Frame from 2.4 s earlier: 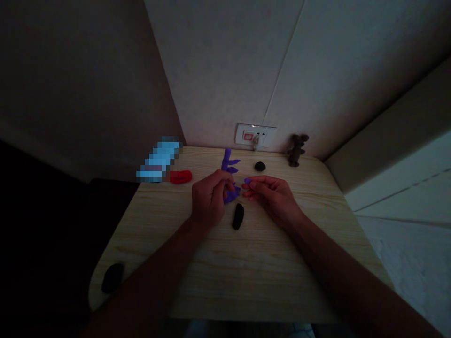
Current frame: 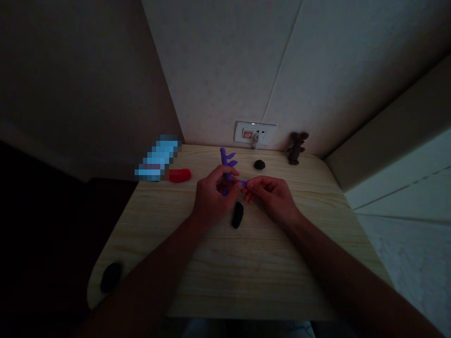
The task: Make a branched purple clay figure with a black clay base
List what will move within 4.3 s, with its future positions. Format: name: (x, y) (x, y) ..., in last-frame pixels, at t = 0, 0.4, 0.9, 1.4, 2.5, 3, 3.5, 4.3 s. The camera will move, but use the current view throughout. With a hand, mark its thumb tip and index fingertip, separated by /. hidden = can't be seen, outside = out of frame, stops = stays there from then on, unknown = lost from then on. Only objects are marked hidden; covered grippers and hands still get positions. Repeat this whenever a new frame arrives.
left hand: (240, 184)/(237, 176) (241, 186)/(239, 177) (243, 186)/(238, 175) (242, 186)/(239, 174) (249, 189)/(240, 175) (243, 186)/(238, 175) stops

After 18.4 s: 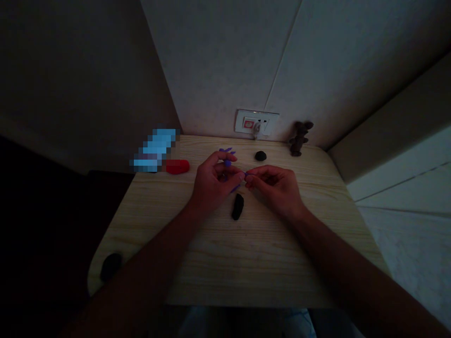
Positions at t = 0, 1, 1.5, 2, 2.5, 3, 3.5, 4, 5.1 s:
small purple clay piece: (246, 174) hidden hidden hidden hidden (253, 170) (248, 172) (253, 165) (248, 155)
left hand: (247, 176)/(235, 161) (244, 170)/(232, 159) (243, 169)/(234, 161) (237, 163)/(235, 167) (239, 164)/(222, 157) (233, 158)/(224, 159) (234, 161)/(218, 158) (233, 160)/(230, 158) (236, 163)/(237, 163)
right hand: (243, 180)/(246, 175) (248, 174)/(248, 172) (244, 177)/(246, 170) (245, 175)/(246, 177) (250, 170)/(250, 171) (253, 167)/(250, 164) (250, 171)/(253, 170) (256, 167)/(259, 165) (249, 156)/(252, 155)

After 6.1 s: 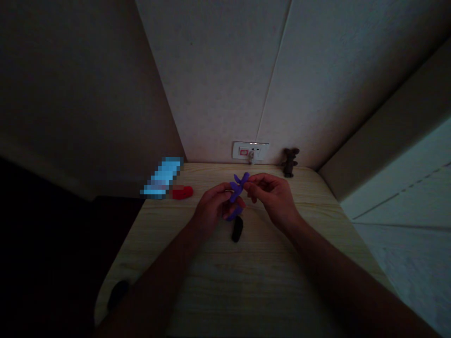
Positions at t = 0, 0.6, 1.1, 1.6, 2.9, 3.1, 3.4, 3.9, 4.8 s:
branched purple clay figure: (235, 194) (236, 194) (234, 195) (233, 196) (232, 196) (232, 196) (231, 195) (229, 194) (223, 192)
small purple clay piece: (245, 182) (246, 185) (244, 187) (242, 189) (241, 190) (242, 190) (241, 186) (236, 181) (228, 173)
left hand: (235, 192)/(239, 191) (243, 193)/(240, 190) (243, 193)/(240, 193) (239, 190)/(237, 193) (236, 187)/(236, 194) (236, 186)/(237, 194) (235, 184)/(235, 191) (234, 184)/(229, 187) (231, 185)/(223, 182)
right hand: (240, 186)/(245, 183) (240, 190)/(247, 185) (238, 193)/(244, 187) (239, 195)/(244, 187) (240, 194)/(241, 197) (243, 194)/(242, 189) (248, 189)/(246, 186) (245, 192)/(243, 193) (235, 206)/(233, 203)

